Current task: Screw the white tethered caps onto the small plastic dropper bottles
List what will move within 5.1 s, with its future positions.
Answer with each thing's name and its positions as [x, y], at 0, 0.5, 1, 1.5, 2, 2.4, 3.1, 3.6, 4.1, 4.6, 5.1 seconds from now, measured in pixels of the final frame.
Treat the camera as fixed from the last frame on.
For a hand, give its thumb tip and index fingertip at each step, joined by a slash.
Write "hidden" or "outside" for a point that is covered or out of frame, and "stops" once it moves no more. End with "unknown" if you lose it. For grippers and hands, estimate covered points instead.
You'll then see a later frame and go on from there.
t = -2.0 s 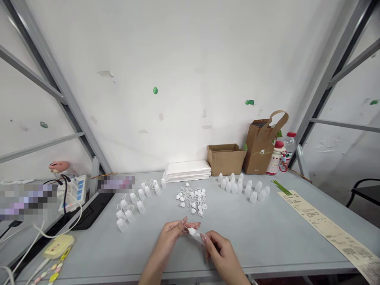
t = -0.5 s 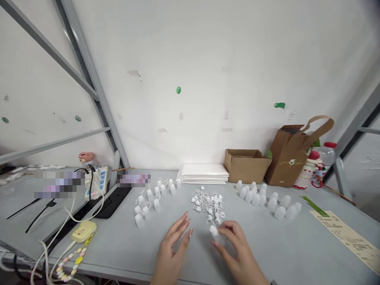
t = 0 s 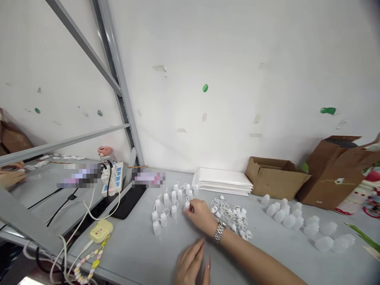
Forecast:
small plastic dropper bottle: [187, 207] [178, 204] stops
small plastic dropper bottle: [324, 244] [324, 244] [324, 244] [324, 244] [314, 257] [295, 268] [258, 270] [252, 267] [254, 272] [255, 273] [260, 280]
white tethered cap: hidden hidden hidden hidden hidden [229, 224] [243, 241] [257, 257] [258, 263] [256, 264] [263, 272]
left hand: [203, 262]/[206, 245] [202, 260]/[206, 245] [202, 262]/[205, 247] [202, 259]/[204, 248] [223, 241]/[225, 231] [230, 227]/[233, 227] [245, 239]/[241, 238] [258, 258]/[255, 255] [257, 265]/[258, 256] [259, 268]/[259, 257] [270, 275]/[266, 260]
right hand: [186, 210]/[189, 214] [180, 207]/[180, 212] [221, 229]/[214, 220] [332, 250]/[343, 245] [311, 248]/[311, 249] [285, 264]/[284, 265] [256, 276]/[249, 269] [252, 278]/[244, 267] [253, 278]/[248, 269] [254, 279]/[250, 275] [258, 281]/outside

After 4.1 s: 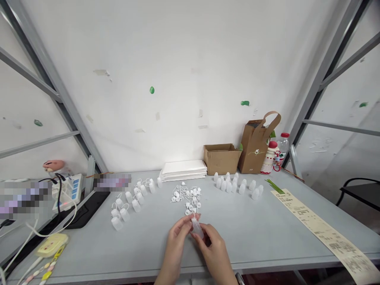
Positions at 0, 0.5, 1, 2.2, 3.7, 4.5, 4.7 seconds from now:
small plastic dropper bottle: [197, 228] [197, 229] [200, 231] [199, 231] [207, 223] [202, 227] [201, 227]
white tethered cap: [194, 219] [194, 221] [197, 224] [197, 224] [206, 215] [200, 218] [200, 219]
left hand: [192, 220]/[197, 216] [194, 222]/[198, 216] [199, 223]/[202, 216] [194, 227]/[201, 217] [188, 210]/[186, 208] [177, 213]/[183, 210] [179, 211]/[183, 207]
right hand: [195, 232]/[193, 228] [195, 232]/[194, 231] [196, 232]/[198, 239] [194, 234]/[198, 242] [201, 228]/[200, 229] [197, 232]/[197, 235] [197, 231]/[197, 235]

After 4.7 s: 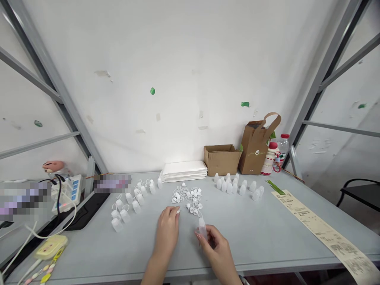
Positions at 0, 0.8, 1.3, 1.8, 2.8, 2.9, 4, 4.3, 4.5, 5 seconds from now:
small plastic dropper bottle: [202, 228] [197, 235] [198, 235] [202, 231] [202, 228] [201, 227] [201, 229] [199, 230] [202, 229] [202, 232]
white tethered cap: [201, 220] [195, 227] [196, 228] [198, 224] [197, 223] [197, 222] [194, 224] [194, 227] [196, 222] [198, 227]
white tethered cap: [178, 211] [194, 220] [193, 222] [195, 220] [195, 217] [195, 217] [191, 225] [191, 227] [188, 223] [194, 220]
left hand: [180, 213]/[184, 208] [192, 218]/[193, 215] [196, 221]/[194, 221] [196, 219]/[197, 217] [195, 216]/[194, 216] [195, 215]/[194, 217] [193, 230]/[194, 236] [193, 228]/[192, 238] [190, 219]/[194, 226] [197, 221]/[198, 221]
right hand: [198, 233]/[198, 237] [194, 241]/[194, 243] [195, 239]/[195, 239] [205, 222]/[200, 238] [208, 222]/[201, 235] [206, 223]/[200, 233] [200, 234]/[198, 223] [199, 236]/[198, 224] [200, 234]/[198, 225] [198, 237]/[200, 233]

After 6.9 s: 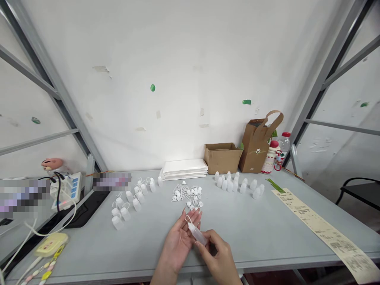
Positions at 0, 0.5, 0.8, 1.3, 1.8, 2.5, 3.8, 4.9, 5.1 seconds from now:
small plastic dropper bottle: [198, 234] [198, 235] [198, 235] [200, 233] [200, 234] [149, 194] stops
small plastic dropper bottle: [256, 193] [256, 193] [256, 193] [256, 193] [256, 193] [256, 193] [256, 193] [236, 210] [227, 214]
white tethered cap: [192, 227] [192, 228] [193, 228] [196, 226] [197, 226] [149, 190] stops
white tethered cap: [190, 224] [190, 225] [191, 225] [194, 222] [195, 222] [147, 188] stops
left hand: [188, 212]/[193, 210] [187, 213]/[190, 212] [190, 214]/[196, 217] [194, 217]/[197, 213] [186, 220]/[185, 210] [158, 226]/[155, 215] [181, 211]/[182, 204] [196, 198]/[196, 201] [198, 199]/[198, 201]
right hand: [197, 240]/[197, 242] [197, 240]/[197, 243] [197, 240]/[197, 244] [200, 239]/[198, 241] [200, 238]/[196, 231] [150, 198]/[153, 201] [257, 196]/[265, 192] [234, 211]/[236, 211] [227, 215]/[228, 215]

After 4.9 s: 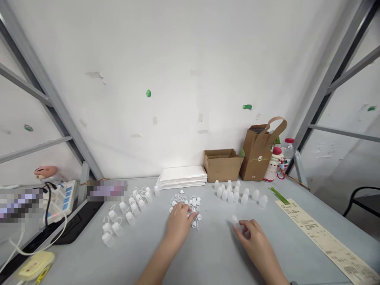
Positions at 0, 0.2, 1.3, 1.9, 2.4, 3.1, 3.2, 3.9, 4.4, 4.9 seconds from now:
small plastic dropper bottle: [237, 225] [227, 230] [195, 244] [194, 243] [193, 243] [195, 245] [195, 245] [198, 244] stops
white tethered cap: hidden [191, 210] [172, 216] [189, 232] [189, 232] [191, 234] [192, 234] [195, 235] stops
left hand: [194, 212]/[193, 214] [195, 212]/[196, 214] [173, 217]/[174, 213] [188, 230]/[189, 233] [189, 229]/[191, 237] [192, 234]/[194, 238] [193, 234]/[196, 236] [197, 236]/[201, 235] [196, 237]/[203, 231] [199, 242]/[204, 230]
right hand: [235, 226]/[236, 226] [226, 232]/[228, 231] [194, 248]/[193, 245] [193, 251]/[192, 246] [193, 251]/[191, 247] [194, 251]/[192, 245] [194, 251]/[192, 244] [195, 249]/[194, 246] [197, 248]/[193, 245] [197, 250]/[196, 248]

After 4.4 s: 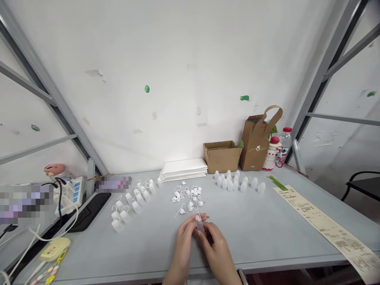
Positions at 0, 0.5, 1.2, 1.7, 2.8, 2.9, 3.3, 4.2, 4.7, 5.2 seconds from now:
small plastic dropper bottle: [200, 226] [201, 228] [202, 229] [202, 228] [201, 228] [202, 225] [202, 224] [198, 231] [198, 233] [200, 234]
white tethered cap: [198, 218] [198, 220] [198, 221] [199, 220] [200, 218] [201, 215] [201, 215] [197, 223] [197, 226] [198, 228]
white tethered cap: [182, 211] [182, 211] [182, 211] [182, 211] [182, 211] [182, 212] [182, 213] [193, 217] [196, 220] [195, 222]
left hand: [198, 220]/[204, 215] [200, 224]/[205, 214] [201, 220]/[204, 212] [197, 220]/[204, 213] [191, 216]/[198, 213] [187, 214]/[191, 208] [183, 215]/[189, 211] [192, 215]/[194, 213] [194, 216]/[197, 217] [199, 219]/[197, 220]
right hand: [199, 229]/[196, 227] [199, 232]/[198, 230] [200, 231]/[199, 231] [199, 231]/[199, 232] [202, 230]/[195, 233] [203, 227]/[196, 228] [202, 227]/[196, 225] [197, 237]/[200, 239] [196, 237]/[200, 240] [198, 236]/[203, 242]

